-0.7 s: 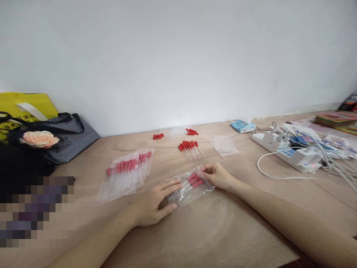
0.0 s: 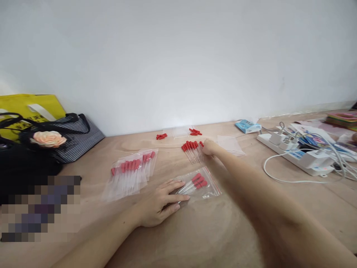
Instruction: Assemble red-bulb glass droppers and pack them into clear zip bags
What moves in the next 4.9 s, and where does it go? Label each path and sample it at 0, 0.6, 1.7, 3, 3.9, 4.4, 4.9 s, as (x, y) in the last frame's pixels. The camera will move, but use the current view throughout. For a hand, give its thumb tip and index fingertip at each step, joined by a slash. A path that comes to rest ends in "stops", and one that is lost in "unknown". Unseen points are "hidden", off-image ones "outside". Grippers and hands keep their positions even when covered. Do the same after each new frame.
red-bulb glass dropper: (203, 147) (221, 167) (196, 191) hidden hidden hidden hidden
red-bulb glass dropper: (199, 150) (199, 150) (199, 150) hidden (213, 176) (201, 186) (199, 188)
right hand: (203, 148)/(202, 144) (220, 161)/(224, 153) (207, 176)/(209, 179) unknown

